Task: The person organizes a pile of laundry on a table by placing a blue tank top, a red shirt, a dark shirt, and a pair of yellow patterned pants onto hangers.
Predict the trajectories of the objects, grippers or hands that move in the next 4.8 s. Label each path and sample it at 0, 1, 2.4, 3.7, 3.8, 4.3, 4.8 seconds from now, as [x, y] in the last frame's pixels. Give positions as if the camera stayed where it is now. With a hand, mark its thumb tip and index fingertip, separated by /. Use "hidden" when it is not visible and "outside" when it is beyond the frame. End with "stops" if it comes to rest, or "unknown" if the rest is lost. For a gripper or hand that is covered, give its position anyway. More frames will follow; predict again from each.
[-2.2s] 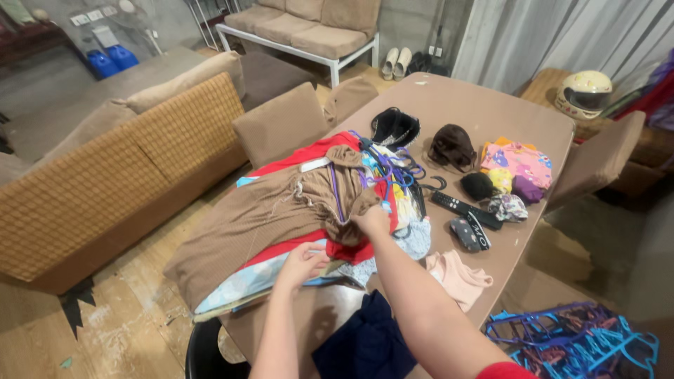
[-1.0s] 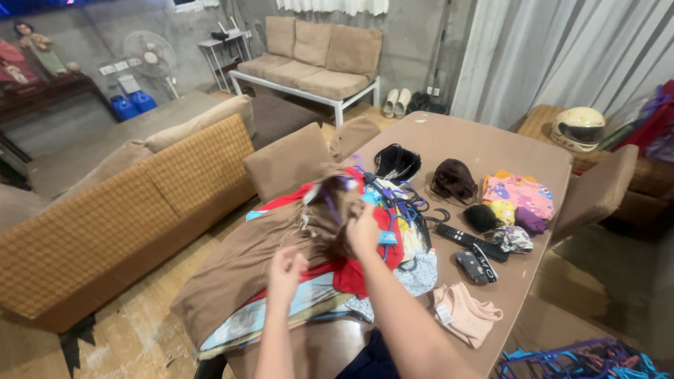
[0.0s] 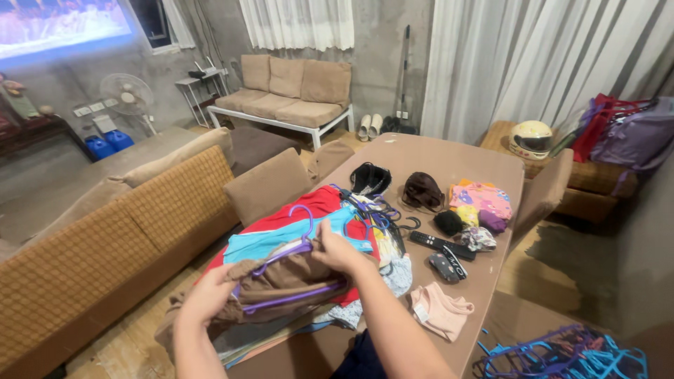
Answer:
brown ribbed pants: [269, 291] [256, 306] [429, 279] outside outside outside outside
purple plastic hanger: [293, 256] [488, 256] [541, 371] hidden hidden hidden hidden
left hand: [241, 281]/[252, 268] [310, 252]/[320, 254] [415, 210]/[428, 203] outside outside outside outside
right hand: [313, 253]/[318, 231] [468, 228]/[453, 232] [538, 376]/outside outside outside outside outside/[78, 366]

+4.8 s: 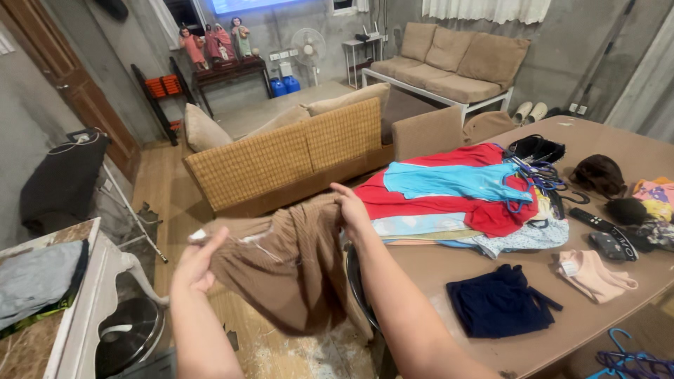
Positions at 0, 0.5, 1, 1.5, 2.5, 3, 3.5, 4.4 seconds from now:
brown ribbed pants: [284, 268] [270, 292] [267, 306] [265, 281] [228, 257] [274, 289] [230, 285] [261, 300]
left hand: [220, 231]/[218, 236] [220, 222]/[217, 210] [212, 210]/[215, 208] [211, 239]/[213, 227] [228, 189]/[226, 182] [213, 200]/[218, 186] [214, 200]/[212, 186] [184, 262]/[173, 250]
right hand: [338, 196]/[333, 186] [312, 240]/[308, 238] [289, 295]/[275, 286] [323, 216]/[323, 219] [272, 295]/[275, 289] [290, 261]/[289, 278] [288, 306]/[284, 305] [317, 230]/[311, 220]

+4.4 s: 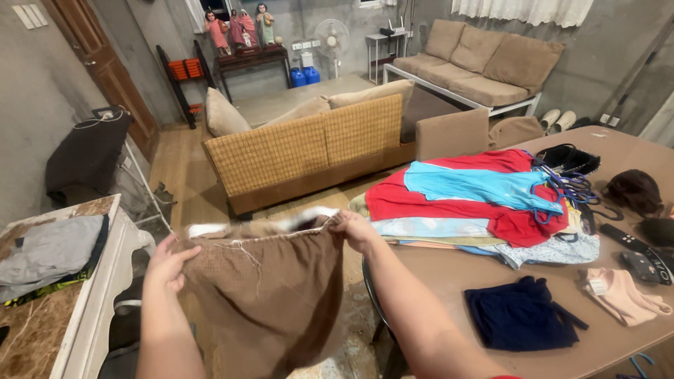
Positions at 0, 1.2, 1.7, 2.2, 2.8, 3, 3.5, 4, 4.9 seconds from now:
brown ribbed pants: [272, 295] [261, 250] [265, 263] [265, 261] [266, 259] [262, 274] [261, 263] [257, 263] [267, 279]
left hand: [197, 251]/[186, 237] [178, 228]/[181, 205] [172, 237]/[176, 227] [172, 230]/[181, 224] [156, 237]/[178, 223] [162, 229]/[177, 227] [167, 235]/[169, 227] [223, 203]/[212, 203] [175, 233]/[188, 233]
right hand: [332, 228]/[327, 217] [333, 197]/[325, 189] [349, 186]/[346, 173] [332, 213]/[326, 206] [321, 200]/[314, 199] [325, 187]/[316, 200] [322, 184]/[324, 180] [241, 226]/[233, 215] [324, 193]/[317, 189]

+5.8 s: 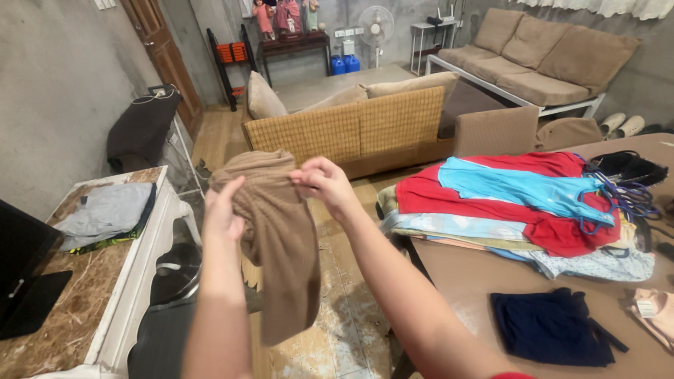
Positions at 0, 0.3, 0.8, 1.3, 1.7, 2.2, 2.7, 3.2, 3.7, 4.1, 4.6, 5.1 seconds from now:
brown ribbed pants: [276, 237] [273, 238] [330, 191] [325, 235] [275, 251] [194, 272] [188, 242] [175, 272] [144, 267] [158, 276] [94, 306] [105, 285]
left hand: [240, 180]/[238, 169] [219, 176]/[227, 164] [296, 166]/[313, 164] [261, 203]/[274, 191] [219, 171]/[221, 158] [170, 181]/[170, 174] [158, 210]/[162, 202] [121, 227]/[129, 216] [35, 304]/[47, 291] [51, 312]/[55, 306] [82, 273]/[100, 264] [66, 269]/[87, 261]
right hand: [305, 177]/[303, 168] [324, 207]/[323, 226] [316, 211]/[300, 219] [316, 203]/[292, 199] [328, 233]/[317, 249] [204, 196]/[201, 175] [161, 264]/[151, 224] [222, 289]/[181, 330] [279, 240]/[253, 247] [252, 213]/[250, 210] [151, 244]/[122, 248] [151, 260]/[144, 255]

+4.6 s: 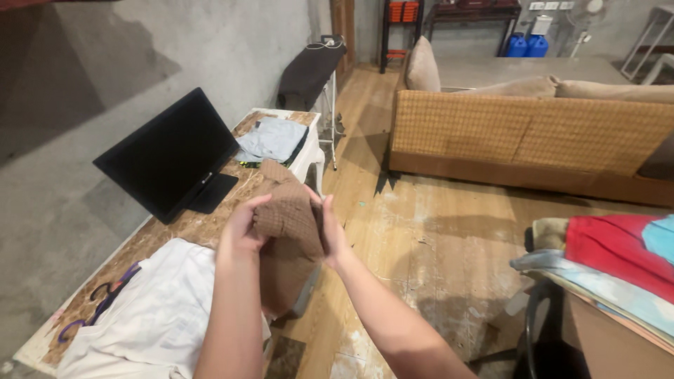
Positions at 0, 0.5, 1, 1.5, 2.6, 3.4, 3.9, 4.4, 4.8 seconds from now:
brown ribbed pants: [286, 234] [292, 217] [297, 197] [263, 218] [220, 160] [219, 190] hidden hidden hidden
left hand: [268, 194]/[279, 191] [261, 187]/[273, 186] [258, 189]/[272, 190] [243, 213]/[251, 209] [197, 215]/[186, 221] [324, 179]/[322, 175] [476, 207]/[478, 206] [621, 285]/[621, 286] outside
right hand: [327, 195]/[301, 187] [314, 204]/[308, 197] [277, 200]/[261, 185] [270, 235]/[267, 196] [249, 156]/[247, 158] [334, 183]/[335, 180] [497, 217]/[501, 209] [666, 312]/[672, 307] outside

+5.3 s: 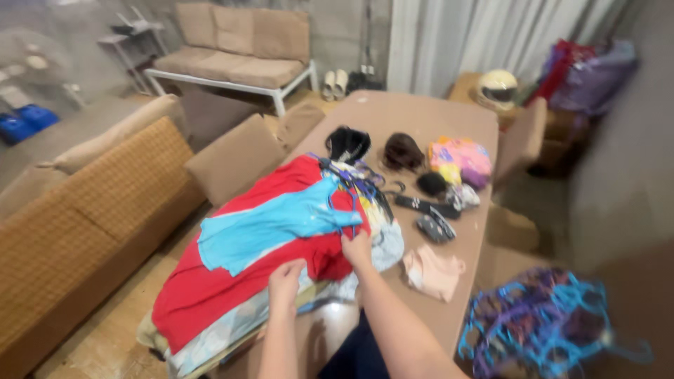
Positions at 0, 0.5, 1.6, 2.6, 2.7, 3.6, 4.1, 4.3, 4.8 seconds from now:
light blue tank top: [272, 226] [272, 226] [274, 223] [287, 270] [285, 274] [359, 278] [518, 278] [489, 276] [501, 270]
blue plastic hanger: [349, 211] [346, 202] [346, 206] [331, 220] [337, 228] [427, 209] [618, 258] [623, 298] [596, 305]
left hand: [300, 265]/[302, 262] [301, 254]/[302, 250] [287, 247]/[289, 247] [243, 237]/[243, 246] [229, 242]/[232, 244] [372, 223]/[373, 214] [473, 213]/[476, 211] [465, 217]/[471, 219] [480, 212]/[487, 210]
right hand: [343, 233]/[356, 229] [333, 215]/[333, 221] [346, 224]/[351, 218] [341, 223]/[342, 226] [348, 228]/[349, 229] [429, 206]/[418, 217] [618, 277]/[604, 275] [625, 312]/[613, 308] [589, 302]/[572, 315]

